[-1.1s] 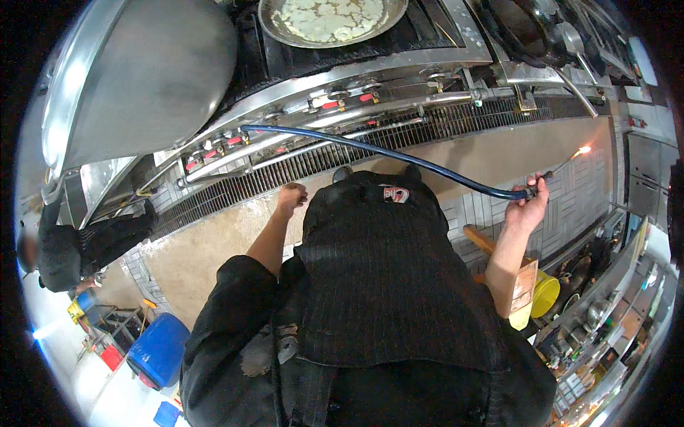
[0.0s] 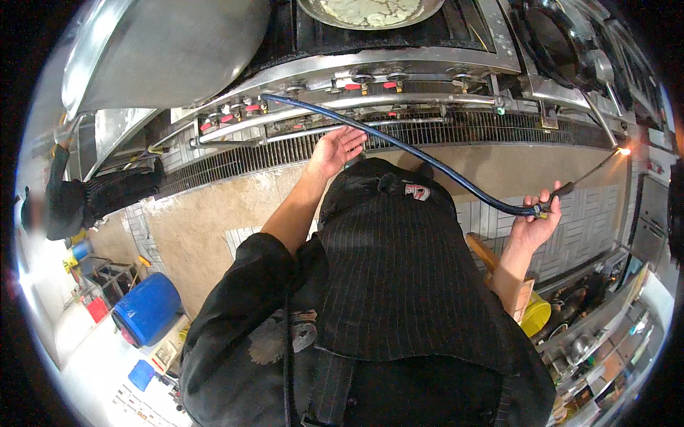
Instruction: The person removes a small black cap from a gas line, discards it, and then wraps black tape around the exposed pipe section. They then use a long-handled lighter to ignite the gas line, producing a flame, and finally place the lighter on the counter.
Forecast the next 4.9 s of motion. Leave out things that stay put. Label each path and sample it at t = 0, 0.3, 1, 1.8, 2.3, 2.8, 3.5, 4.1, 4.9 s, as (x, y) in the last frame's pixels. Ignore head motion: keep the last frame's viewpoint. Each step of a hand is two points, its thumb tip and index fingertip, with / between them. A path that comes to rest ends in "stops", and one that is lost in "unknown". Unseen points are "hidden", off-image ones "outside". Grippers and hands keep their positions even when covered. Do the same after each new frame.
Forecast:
gas torch wand with blue hose: (453, 174) (451, 174) (448, 178) (447, 183) (447, 179) (446, 186) (447, 170) (437, 126) (421, 94)
small yellow and black lighter: (543, 215) (548, 222) (551, 221) (548, 226) (547, 227) (546, 223) (528, 179) (516, 156) (508, 139)
left hand: (345, 130)/(356, 125) (345, 124)/(352, 114) (340, 119)/(347, 121) (334, 102)/(333, 122) (339, 105)/(344, 114) (339, 108)/(338, 129) (349, 114)/(353, 120) (355, 104)/(360, 110) (355, 95)/(356, 101)
right hand: (558, 199)/(558, 182) (564, 206)/(565, 185) (566, 205)/(566, 182) (564, 211)/(563, 188) (564, 212)/(564, 191) (562, 207)/(562, 186) (557, 199)/(554, 188) (528, 147)/(522, 144) (511, 89)/(509, 91)

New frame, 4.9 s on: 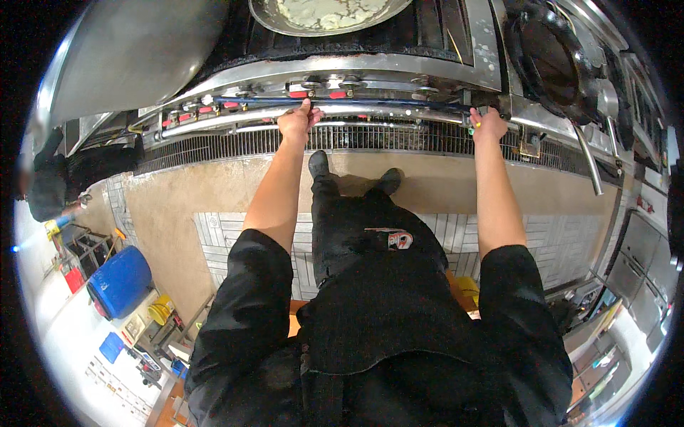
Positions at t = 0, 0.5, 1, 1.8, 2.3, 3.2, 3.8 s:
gas torch wand with blue hose: (385, 102) (368, 102) (368, 102) (368, 102) (368, 102) hidden hidden
small yellow and black lighter: (475, 163) (472, 151) (456, 213) (415, 242) (415, 268) (515, 244) (500, 288)
left hand: (308, 100)/(310, 106) (307, 121)/(310, 126) (278, 213)/(280, 219) (298, 165)/(293, 171) (289, 164)/(289, 165) (489, 170)/(482, 170) (578, 226)/(576, 223)
right hand: (489, 108)/(488, 109) (459, 146)/(456, 146) (445, 213)/(447, 216) (406, 238)/(405, 242) (408, 263)/(406, 264) (515, 243)/(510, 243) (505, 283)/(501, 283)

